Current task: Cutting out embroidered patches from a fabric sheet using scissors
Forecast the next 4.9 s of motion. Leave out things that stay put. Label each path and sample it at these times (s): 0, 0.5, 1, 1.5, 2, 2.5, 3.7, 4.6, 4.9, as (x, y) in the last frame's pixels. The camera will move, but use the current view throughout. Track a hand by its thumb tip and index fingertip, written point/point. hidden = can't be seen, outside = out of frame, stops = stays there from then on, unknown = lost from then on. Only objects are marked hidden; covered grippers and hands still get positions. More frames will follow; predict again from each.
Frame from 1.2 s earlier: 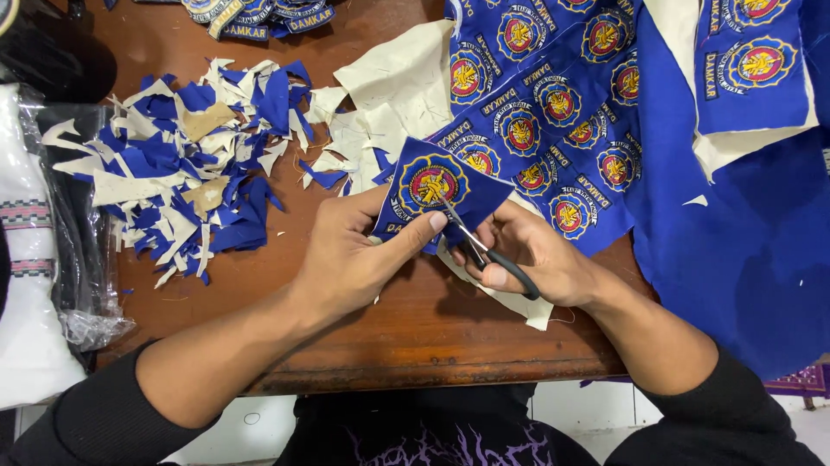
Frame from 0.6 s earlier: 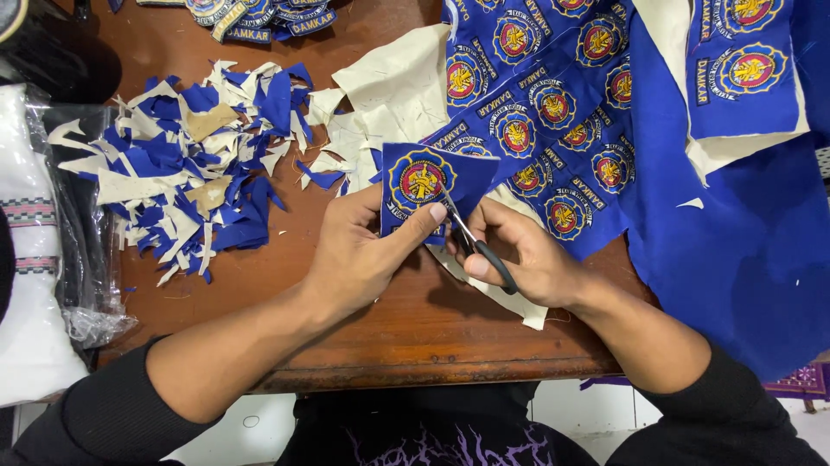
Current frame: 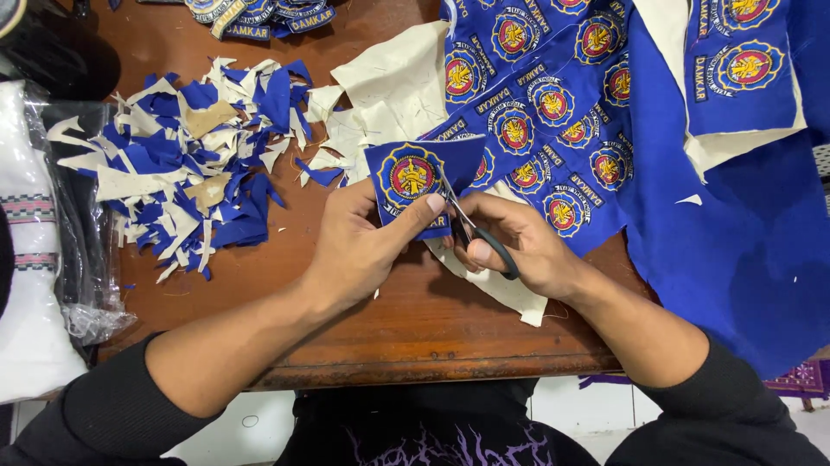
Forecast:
blue embroidered patch piece: (416, 183) (413, 178) (412, 177) (407, 186) (395, 184) (400, 160) (399, 159) (390, 158) (397, 169)
left hand: (444, 194)/(438, 209) (443, 185)/(432, 206) (442, 184)/(428, 208) (425, 201)/(430, 209) (433, 194)/(429, 204) (414, 171)/(408, 185) (404, 166)/(402, 158) (404, 171)/(395, 154) (418, 183)/(399, 161)
right hand: (471, 245)/(445, 229) (476, 240)/(445, 225) (473, 250)/(446, 227) (450, 261)/(439, 207) (454, 262)/(440, 215) (452, 247)/(450, 209) (449, 255)/(454, 221) stops

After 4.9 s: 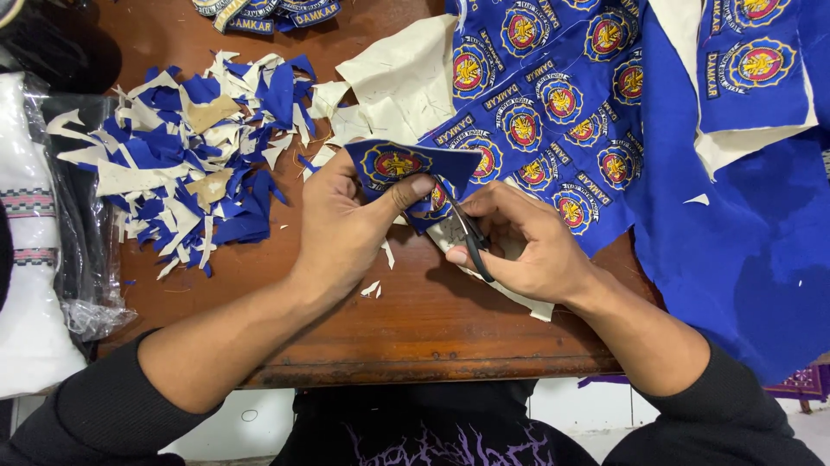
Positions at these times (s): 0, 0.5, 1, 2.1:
blue embroidered patch piece: (402, 167) (416, 168) (418, 168) (418, 190)
left hand: (423, 181)/(404, 159) (438, 186)/(417, 169) (439, 184)/(421, 159) (427, 194)/(424, 187)
right hand: (453, 250)/(461, 218) (455, 250)/(462, 223) (473, 256)/(466, 236) (460, 256)/(461, 219)

